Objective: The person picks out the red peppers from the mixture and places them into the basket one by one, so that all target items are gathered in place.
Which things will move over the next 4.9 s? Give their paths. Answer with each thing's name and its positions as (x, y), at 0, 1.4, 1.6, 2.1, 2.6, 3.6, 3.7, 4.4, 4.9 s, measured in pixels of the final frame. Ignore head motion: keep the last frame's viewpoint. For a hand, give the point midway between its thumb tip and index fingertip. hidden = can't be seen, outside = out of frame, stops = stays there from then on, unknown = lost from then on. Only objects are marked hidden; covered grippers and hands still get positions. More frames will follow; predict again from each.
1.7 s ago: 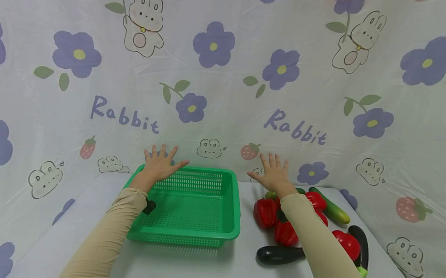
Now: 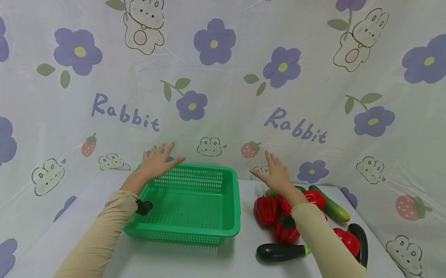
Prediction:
right hand: (260, 158) (273, 169) (276, 171) (283, 174) (291, 176) (310, 179) (312, 179) (316, 184) unknown

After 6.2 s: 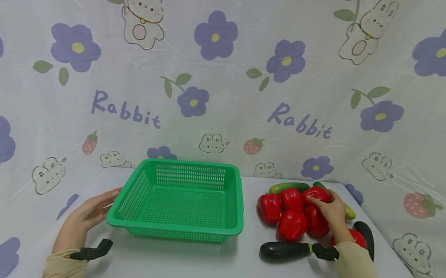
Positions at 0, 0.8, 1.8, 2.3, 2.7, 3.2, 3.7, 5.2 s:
red bell pepper: (317, 197) (317, 197) (317, 196) (317, 196) (318, 195) (321, 194) (322, 190) (291, 174)
right hand: (315, 188) (315, 189) (313, 192) (313, 193) (316, 191) (320, 188) (321, 184) (293, 170)

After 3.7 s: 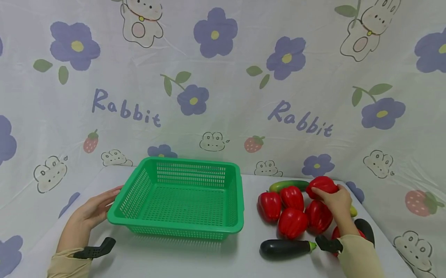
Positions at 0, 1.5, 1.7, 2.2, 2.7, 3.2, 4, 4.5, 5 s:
red bell pepper: (322, 188) (292, 172) (287, 170) (276, 167) (268, 165) (257, 163) (243, 159) (235, 159) (228, 159)
right hand: (322, 182) (293, 168) (290, 166) (280, 163) (273, 162) (263, 159) (249, 156) (241, 155) (235, 155)

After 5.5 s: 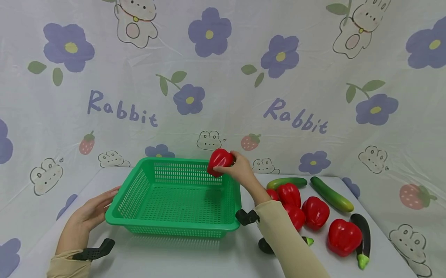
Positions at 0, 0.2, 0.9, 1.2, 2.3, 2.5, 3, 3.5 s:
red bell pepper: (220, 162) (218, 165) (216, 174) (216, 175) (214, 181) (214, 183) (214, 185) (214, 187)
right hand: (227, 157) (225, 159) (221, 167) (221, 169) (218, 176) (217, 177) stops

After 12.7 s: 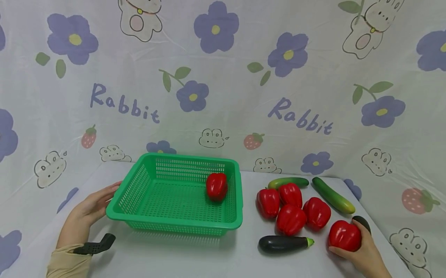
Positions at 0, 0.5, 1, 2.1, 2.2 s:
red bell pepper: (345, 237) (345, 232) (343, 222) (318, 199) (315, 197)
right hand: (335, 225) (336, 218) (336, 209) (312, 191) (310, 189)

